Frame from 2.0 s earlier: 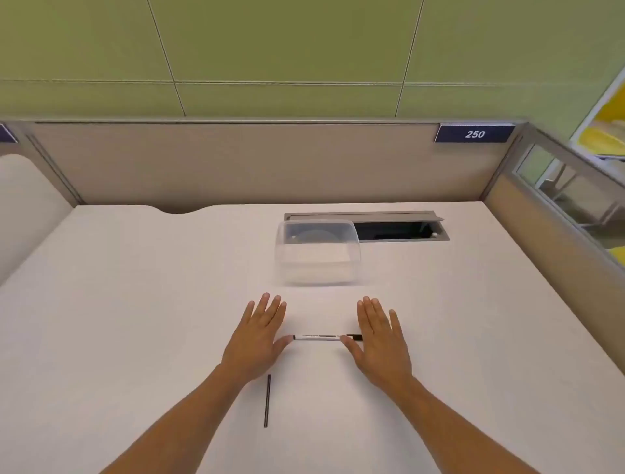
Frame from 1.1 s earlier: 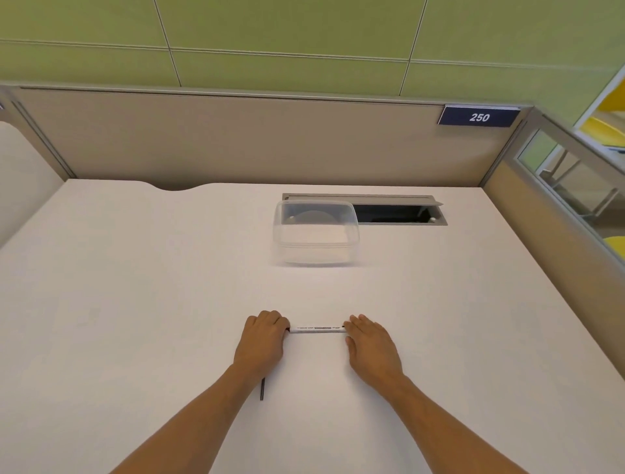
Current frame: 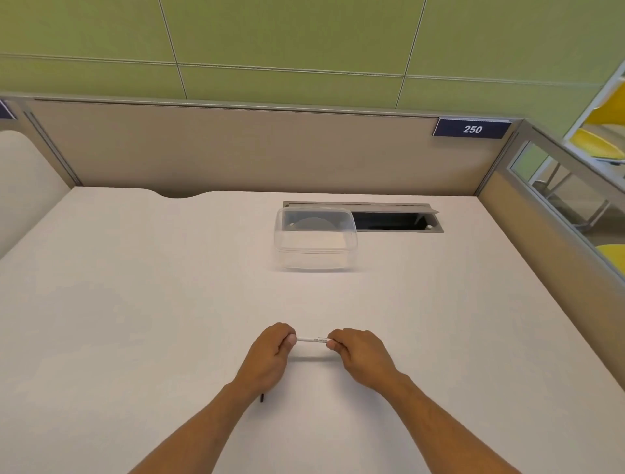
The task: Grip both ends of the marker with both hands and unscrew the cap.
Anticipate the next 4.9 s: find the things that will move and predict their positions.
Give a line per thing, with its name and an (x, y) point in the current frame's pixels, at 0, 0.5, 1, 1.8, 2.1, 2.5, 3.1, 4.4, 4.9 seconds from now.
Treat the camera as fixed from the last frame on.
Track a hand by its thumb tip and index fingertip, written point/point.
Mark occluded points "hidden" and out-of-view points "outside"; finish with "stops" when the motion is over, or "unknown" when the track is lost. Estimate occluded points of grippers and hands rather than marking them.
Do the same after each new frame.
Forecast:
short black marker cap: hidden hidden hidden hidden hidden hidden hidden (292, 335) (274, 322)
left hand: (291, 335)/(293, 346) (288, 323)/(286, 358) (293, 332)/(292, 348) (291, 328)/(285, 356) (296, 332)/(298, 346) (295, 325)/(284, 354) (292, 335)/(289, 356) (283, 332)/(284, 347) (270, 325)/(271, 323)
right hand: (331, 337)/(336, 348) (327, 338)/(328, 342) (334, 341)/(334, 347) (331, 341)/(331, 346) (332, 341)/(333, 344) (332, 341)/(333, 344) (332, 343)/(332, 347) (339, 346)/(338, 345) (338, 347)/(337, 347)

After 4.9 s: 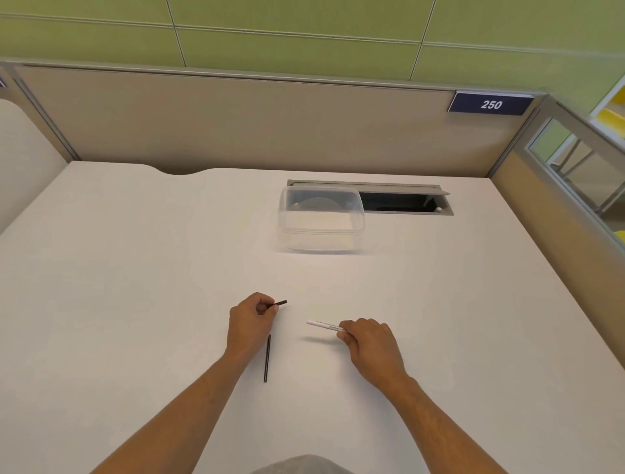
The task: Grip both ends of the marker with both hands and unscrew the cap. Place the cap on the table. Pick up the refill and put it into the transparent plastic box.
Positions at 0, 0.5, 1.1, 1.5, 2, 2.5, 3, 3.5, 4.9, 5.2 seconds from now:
white marker with black clip end: (341, 329) (340, 329) (342, 329) (347, 321) (356, 316) (339, 311) (342, 314) (340, 312) (381, 319) (387, 318)
left hand: (274, 307)/(275, 305) (274, 305)/(278, 302) (261, 310)/(260, 300) (258, 321)/(254, 302) (259, 322)/(254, 302) (258, 321)/(254, 301) (259, 322)/(253, 302) (259, 322)/(253, 302) (336, 334)/(338, 326) (335, 327)/(337, 328)
right hand: (343, 330)/(341, 330) (341, 330)/(338, 329) (344, 329)/(339, 325) (352, 329)/(336, 320) (343, 318)/(336, 323) (332, 315)/(331, 326) (337, 316)/(334, 329) (333, 312)/(334, 327) (369, 313)/(360, 320) (373, 312)/(364, 319)

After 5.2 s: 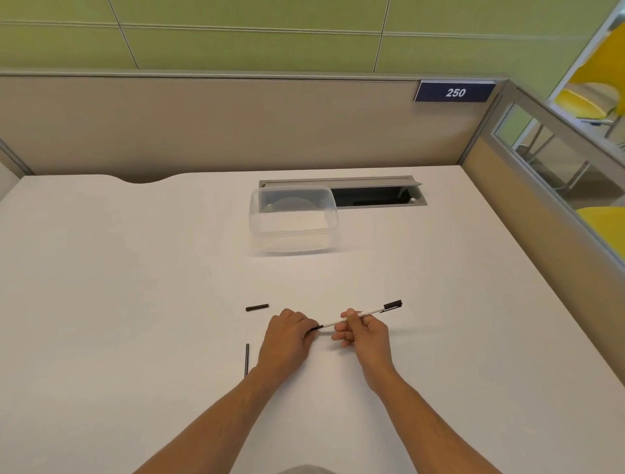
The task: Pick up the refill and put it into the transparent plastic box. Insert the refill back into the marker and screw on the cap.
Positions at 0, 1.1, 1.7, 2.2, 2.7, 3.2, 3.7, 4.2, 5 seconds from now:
white marker with black clip end: (363, 316) (352, 274) (343, 278) (347, 290) (352, 317) (349, 331) (349, 337) (348, 337) (344, 334)
thin black refill: (247, 365) (247, 365) (247, 365) (247, 365) (247, 365) (246, 381) (273, 351) (283, 332) hidden
thin dark blue refill: (313, 329) (291, 207) (287, 225) stops
left hand: (313, 330)/(315, 330) (288, 214)/(285, 212) (290, 217)/(278, 221) (261, 234)/(259, 238) (261, 332)/(241, 329) (249, 350)/(245, 355) (266, 335)/(264, 336) (271, 324)/(265, 322) (298, 335)/(299, 335)
right hand: (349, 311)/(341, 319) (341, 270)/(332, 279) (332, 274)/(324, 283) (335, 288)/(326, 295) (338, 313)/(329, 322) (336, 326)/(326, 334) (335, 330)/(324, 336) (334, 332)/(323, 338) (330, 326)/(319, 330)

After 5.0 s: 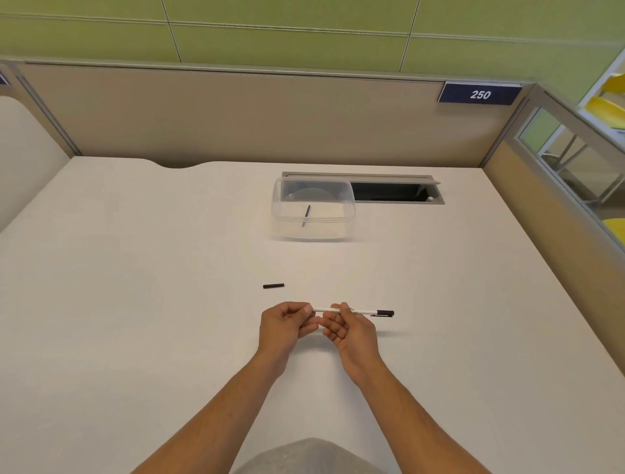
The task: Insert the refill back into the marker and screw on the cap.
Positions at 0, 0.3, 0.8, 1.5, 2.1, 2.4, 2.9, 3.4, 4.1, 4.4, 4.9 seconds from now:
white marker with black clip end: (353, 312) (352, 306) (348, 302) (350, 301) (350, 301) (349, 301) (343, 302) (339, 300) (330, 304) (332, 305) (328, 309)
short black marker cap: (273, 285) (273, 285) (275, 285) (287, 292) (302, 298) (302, 299) (296, 301) (293, 300) (286, 300) (287, 301) (287, 307)
left hand: (310, 309)/(311, 309) (316, 306)/(316, 294) (276, 289)/(279, 282) (278, 290)/(284, 289) (294, 296)/(300, 294) (294, 296)/(302, 296) (302, 300)/(306, 298) (297, 301)/(303, 298) (292, 301)/(299, 301) (293, 304)/(294, 302) (289, 306)/(291, 312)
right hand: (341, 304)/(331, 307) (339, 298)/(330, 299) (337, 295)/(327, 298) (340, 295)/(330, 296) (339, 295)/(329, 298) (338, 295)/(328, 298) (332, 296)/(321, 299) (330, 293)/(318, 300) (316, 302)/(315, 298) (321, 302)/(317, 302) (317, 307)/(315, 308)

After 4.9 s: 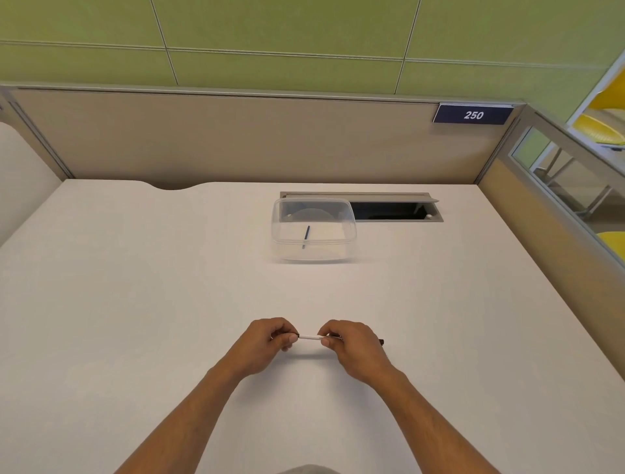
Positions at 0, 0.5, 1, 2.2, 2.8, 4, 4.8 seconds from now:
white marker with black clip end: (334, 338) (323, 344) (322, 343) (326, 338) (325, 338) (326, 326) (323, 309)
short black marker cap: (290, 335) hidden hidden hidden hidden (281, 323) (283, 309)
left hand: (293, 335)/(296, 342) (296, 340)/(295, 351) (294, 331)/(289, 352) (284, 330)/(286, 345) (285, 327)/(277, 349) (287, 325)/(293, 321) (284, 312)/(286, 307)
right hand: (323, 337)/(320, 337) (321, 342)/(319, 345) (321, 340)/(317, 343) (335, 339)/(332, 342) (335, 338)/(331, 339) (342, 329)/(337, 324) (338, 312)/(334, 307)

